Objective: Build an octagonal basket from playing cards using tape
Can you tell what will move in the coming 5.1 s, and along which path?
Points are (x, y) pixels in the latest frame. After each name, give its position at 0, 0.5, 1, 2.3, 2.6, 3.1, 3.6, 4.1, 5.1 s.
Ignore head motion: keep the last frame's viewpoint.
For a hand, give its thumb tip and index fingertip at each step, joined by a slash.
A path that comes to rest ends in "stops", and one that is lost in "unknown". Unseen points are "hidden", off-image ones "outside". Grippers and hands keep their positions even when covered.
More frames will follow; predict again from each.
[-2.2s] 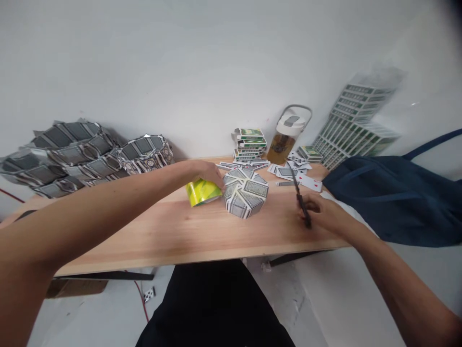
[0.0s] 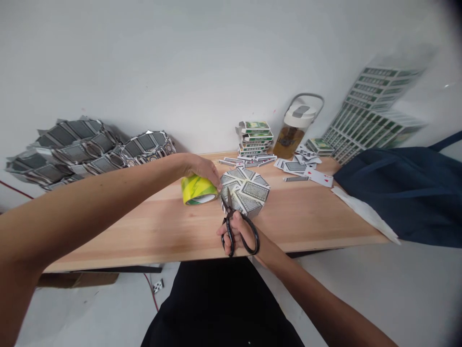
black scissors: (232, 219) (230, 218) (231, 217) (302, 203) stops
yellow tape roll: (199, 190) (199, 190) (198, 190) (194, 189) (195, 188) (184, 181) (179, 173) (186, 169) (190, 170)
shallow octagonal playing-card basket: (245, 192) (245, 192) (245, 192) (245, 192) (234, 193) (234, 194) (230, 192) (221, 185) (219, 199)
left hand: (225, 194)/(217, 191) (225, 192)/(217, 191) (224, 193)/(217, 191) (213, 192)/(218, 184) (215, 187)/(217, 183) (199, 180)/(202, 180) (189, 158)/(186, 160) (183, 156)/(183, 157) (187, 158)/(187, 161)
right hand: (236, 211)/(220, 235) (233, 213)/(219, 235) (233, 212)/(223, 237) (248, 200)/(245, 182) (227, 207)/(223, 190) (225, 208)/(221, 191) (230, 200)/(230, 182) (244, 187)/(241, 169) (229, 182)/(229, 182)

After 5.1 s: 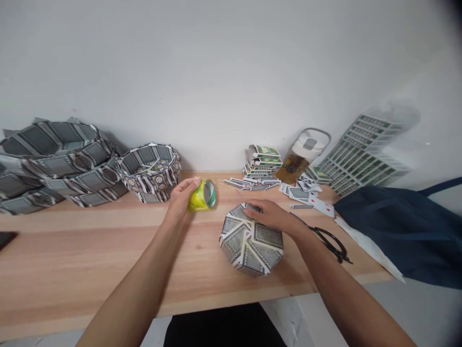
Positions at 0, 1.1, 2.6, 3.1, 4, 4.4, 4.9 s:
shallow octagonal playing-card basket: (250, 240) (273, 209) (251, 205) (248, 229) (250, 233) stops
right hand: (244, 210)/(241, 208) (304, 208)/(276, 201) (283, 183)/(288, 197) (264, 208)/(272, 219) (242, 235)/(240, 249) (239, 243)/(240, 256) (234, 223)/(233, 232)

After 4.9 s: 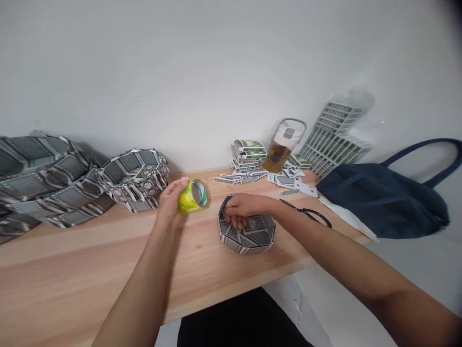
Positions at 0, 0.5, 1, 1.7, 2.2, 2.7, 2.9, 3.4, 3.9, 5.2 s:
yellow tape roll: (193, 196) (193, 192) (191, 190) (192, 185) (179, 184) (174, 185) (174, 184) (179, 184) (175, 183) (185, 189)
left hand: (189, 181)/(186, 181) (191, 182)/(190, 182) (196, 186)/(199, 180) (208, 191)/(184, 166) (201, 188)/(178, 168) (195, 188)/(173, 172) (194, 187)/(171, 170) (203, 193)/(179, 172) (195, 189)/(177, 170) (184, 183)/(183, 177)
right hand: (229, 217)/(230, 227) (225, 193)/(225, 200) (203, 179)/(202, 181) (205, 179)/(206, 185) (199, 187)/(198, 194) (195, 194)/(191, 200) (195, 194)/(191, 199) (203, 194)/(195, 196) (201, 203)/(190, 203) (217, 212)/(206, 216)

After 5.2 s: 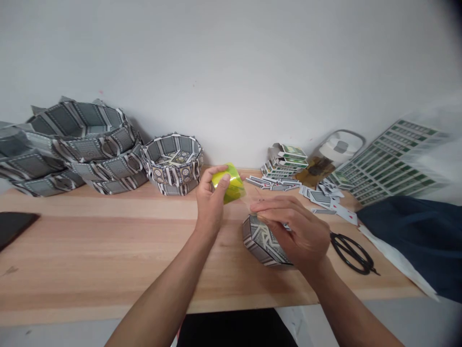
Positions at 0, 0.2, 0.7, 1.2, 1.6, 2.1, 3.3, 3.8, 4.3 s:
yellow tape roll: (227, 183) (225, 183) (230, 184) (220, 185) (223, 187) (225, 189) (223, 183) (218, 194) (248, 205)
strip of clear tape: (245, 200) (247, 201) (254, 194) (277, 209) (287, 214) (272, 227) (335, 234) (361, 273) (378, 267)
left hand: (229, 177)/(226, 170) (225, 174)/(223, 169) (242, 183)/(221, 157) (227, 176)/(212, 161) (232, 180)/(219, 164) (236, 182)/(221, 166) (234, 197)/(240, 177) (227, 210)/(237, 194) (297, 236)/(293, 220)
right hand: (265, 216)/(259, 219) (269, 218)/(265, 220) (283, 204)/(281, 207) (308, 206)/(309, 212) (301, 203)/(299, 208) (272, 219)/(273, 224) (346, 227)/(340, 237) (378, 259)/(365, 267) (410, 263)/(389, 266)

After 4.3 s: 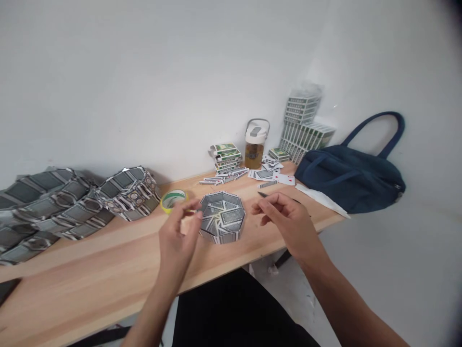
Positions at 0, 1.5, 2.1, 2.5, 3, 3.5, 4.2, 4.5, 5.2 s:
shallow octagonal playing-card basket: (222, 217) (222, 217) (222, 217) (221, 216) (227, 215) (218, 219) (214, 227) stops
strip of clear tape: (250, 212) (258, 269) (267, 258) (265, 263) (275, 256) (260, 249) (235, 258) (231, 262) (229, 269)
left hand: (201, 213)/(200, 203) (256, 286)/(253, 284) (239, 271)/(237, 270) (227, 241)/(230, 230) (203, 211)/(205, 214) (195, 226)/(196, 221) (238, 264)/(235, 251) (228, 265)/(235, 265) (228, 273)/(230, 273)
right hand: (261, 202)/(259, 208) (263, 246)/(265, 257) (268, 238)/(269, 249) (266, 243)/(267, 253) (278, 235)/(279, 245) (262, 228)/(263, 237) (237, 248)/(238, 256) (237, 254)/(235, 261) (235, 263)/(233, 271)

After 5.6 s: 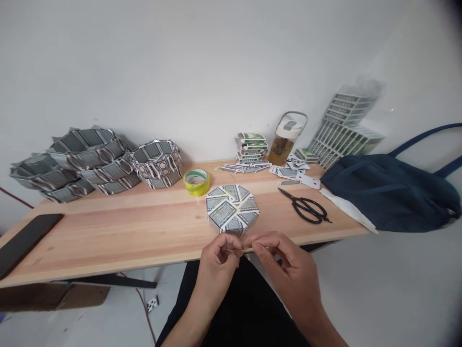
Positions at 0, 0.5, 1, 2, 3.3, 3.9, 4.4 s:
strip of clear tape: (245, 250) (239, 254) (243, 256) (242, 230) (242, 208) hidden hidden
left hand: (241, 252)/(240, 252) (238, 255)/(237, 257) (239, 258)/(237, 261) (228, 239)/(227, 239) (224, 218)/(235, 209) (228, 215)/(230, 220) (224, 217)/(231, 216)
right hand: (257, 246)/(253, 252) (251, 258)/(247, 267) (256, 259)/(253, 269) (260, 219)/(257, 223) (251, 210)/(251, 211) (255, 209)/(253, 198) (237, 230)/(229, 212)

